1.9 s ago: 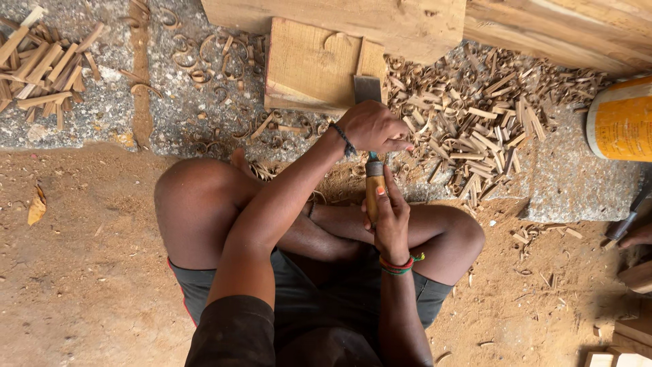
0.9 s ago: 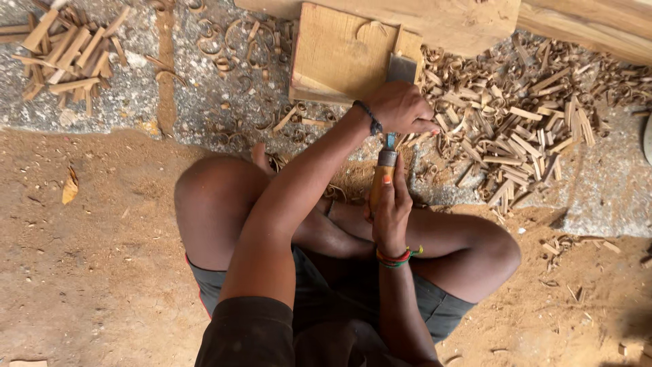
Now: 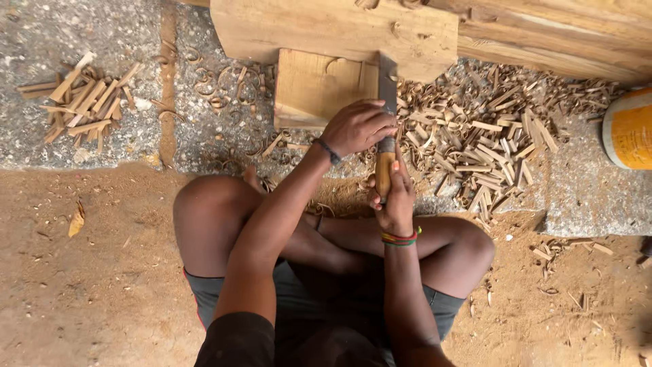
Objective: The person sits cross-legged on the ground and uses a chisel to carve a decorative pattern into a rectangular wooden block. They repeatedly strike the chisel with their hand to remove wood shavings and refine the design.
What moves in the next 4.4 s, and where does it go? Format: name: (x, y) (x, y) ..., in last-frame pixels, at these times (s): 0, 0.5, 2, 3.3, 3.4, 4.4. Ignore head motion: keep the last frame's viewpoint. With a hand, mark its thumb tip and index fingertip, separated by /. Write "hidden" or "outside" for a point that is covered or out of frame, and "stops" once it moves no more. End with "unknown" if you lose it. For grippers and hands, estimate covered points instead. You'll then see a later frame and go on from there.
wide chisel with wooden handle: (387, 131) (395, 157) (377, 161) (371, 134) (373, 128) (418, 146)
thin wooden strip: (362, 76) (352, 75) (354, 72) hidden hidden (356, 64)
left hand: (392, 135)/(392, 125) (352, 96)/(346, 64) (413, 158)/(400, 147) (410, 128)/(388, 124) (410, 125)/(388, 120) (359, 80)/(346, 70)
right hand: (396, 164)/(395, 144) (397, 188)/(402, 169) (385, 190)/(388, 171) (376, 158)/(382, 140) (376, 156)/(381, 138) (419, 181)/(425, 163)

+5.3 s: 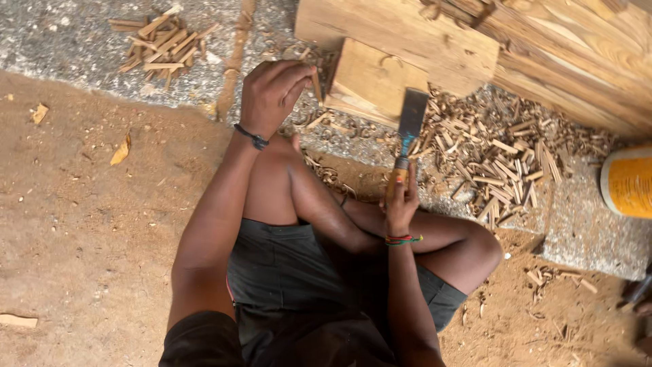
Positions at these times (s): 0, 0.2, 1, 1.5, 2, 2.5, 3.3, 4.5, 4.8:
wide chisel with wooden handle: (405, 147) (400, 146) (388, 148) (381, 144) (374, 144) (370, 148) (385, 133) (391, 139) (391, 139)
thin wooden strip: (317, 85) (252, 79) hidden hidden hidden hidden hidden hidden hidden
thin wooden strip: hidden hidden hidden hidden hidden hidden (519, 140) (389, 85) (344, 74)
left hand: (308, 80)/(309, 69) (244, 72)/(241, 64) (176, 96)/(174, 96) (302, 106)/(298, 105) (478, 156)/(478, 150) (508, 144)/(519, 144) (488, 142)/(489, 130) (375, 76)/(378, 76) (331, 64)/(334, 66)
right hand: (400, 178)/(411, 162) (392, 177)/(406, 161) (375, 178)/(383, 169) (363, 183)/(370, 174) (351, 190)/(360, 180) (347, 195)/(352, 188) (368, 185)/(383, 173) (370, 168)/(370, 172) (370, 167)/(371, 172)

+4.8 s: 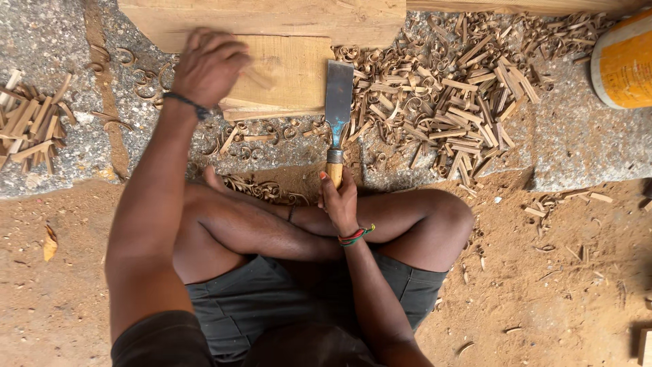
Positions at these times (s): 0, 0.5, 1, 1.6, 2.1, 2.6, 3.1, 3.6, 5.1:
wide chisel with wooden handle: (336, 133) (342, 136) (342, 131) (342, 144) (342, 145) (339, 150) (340, 149) (341, 148) (331, 116)
thin wooden strip: (257, 77) (302, 79) (308, 66) (303, 55) (292, 56) stops
left hand: (243, 66)/(247, 66) (307, 62)/(311, 64) (308, 85)/(304, 50) (310, 78)/(298, 48) (357, 108)/(344, 59) (381, 141)/(354, 139) (381, 138)/(354, 139) (383, 140)/(358, 139) (374, 104)/(347, 107)
right hand: (322, 173)/(327, 176) (326, 174)/(328, 175) (328, 173)/(330, 173) (330, 192)/(335, 186) (342, 185)/(359, 159) (341, 180)/(347, 155) (343, 179)/(349, 158) (344, 179)/(350, 158) (326, 142)/(338, 124)

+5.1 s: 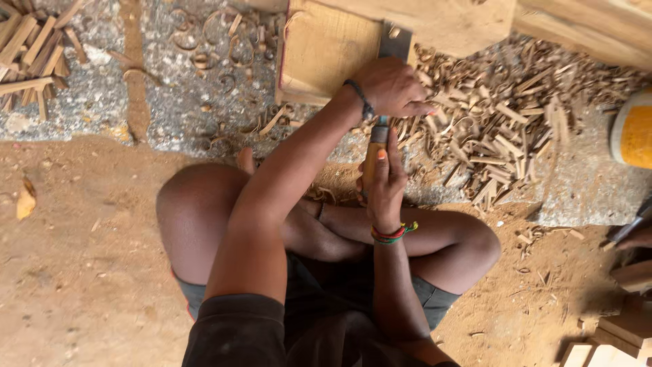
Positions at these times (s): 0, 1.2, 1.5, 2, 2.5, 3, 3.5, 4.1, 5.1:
wide chisel with wooden handle: (384, 114) (397, 170) (397, 162) (394, 157) (393, 159) (391, 157) (390, 157) (384, 151) (378, 142)
left hand: (432, 112)/(399, 104) (434, 168)/(407, 158) (437, 158)/(410, 150) (435, 154)/(406, 149) (436, 158)/(407, 151) (433, 154)/(406, 149) (432, 155)/(403, 149) (428, 147)/(402, 143) (417, 140)/(389, 136)
right hand: (383, 150)/(393, 128) (400, 212)/(409, 182) (403, 205)/(410, 176) (400, 199)/(406, 171) (397, 200)/(406, 172) (396, 197)/(404, 170) (395, 198)/(403, 170) (386, 190)/(395, 164) (377, 179)/(386, 155)

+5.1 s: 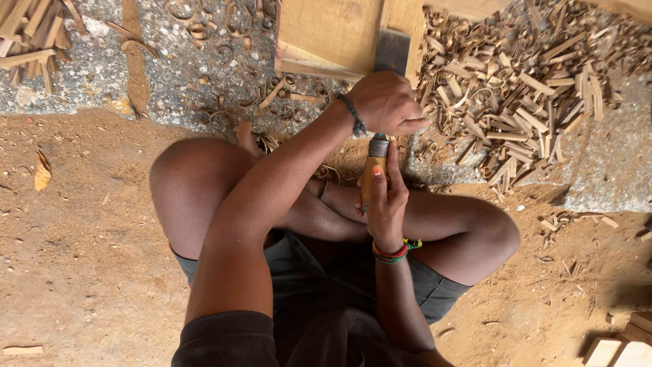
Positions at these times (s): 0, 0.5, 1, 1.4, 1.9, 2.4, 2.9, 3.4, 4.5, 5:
wide chisel with wooden handle: (382, 126) (384, 108) (390, 97) (442, 131) (409, 133) (401, 143) (396, 142) (392, 137) (391, 117) (397, 120)
left hand: (425, 125)/(396, 121) (429, 111)/(396, 104) (437, 103)/(406, 88) (421, 93)/(413, 88) (381, 56)/(383, 2) (432, 113)/(450, 59) (438, 135)/(408, 130) (436, 121)/(415, 119) (436, 114)/(421, 98) (410, 110)/(409, 101)
right hand: (378, 166)/(391, 141) (379, 145)/(393, 123) (386, 139)/(398, 113) (427, 173)/(442, 148) (397, 177)/(416, 150) (395, 186)/(413, 157) (406, 183)/(410, 156) (400, 178)/(405, 152) (395, 151)/(403, 127) (402, 167)/(411, 139)

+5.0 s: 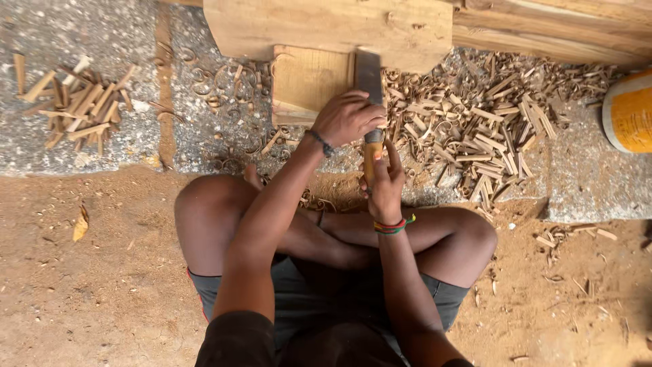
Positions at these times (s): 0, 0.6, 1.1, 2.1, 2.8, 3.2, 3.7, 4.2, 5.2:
wide chisel with wooden handle: (372, 122) (376, 134) (373, 143) (373, 147) (367, 143) (376, 141) (368, 142) (367, 135) (367, 112)
left hand: (382, 115)/(379, 109) (350, 90)/(346, 62) (356, 87)/(355, 67) (409, 147)/(388, 144) (401, 138)/(375, 140) (409, 132)/(390, 135) (403, 135)/(378, 136) (402, 130)/(375, 131) (406, 109)/(387, 106)
right hand: (380, 153)/(386, 135) (370, 173)/(371, 162) (377, 182)/(371, 172) (387, 180)/(387, 163) (382, 171)/(378, 158) (396, 164)/(390, 151) (381, 165)/(378, 152) (379, 161)/(378, 149) (376, 138)/(376, 124)

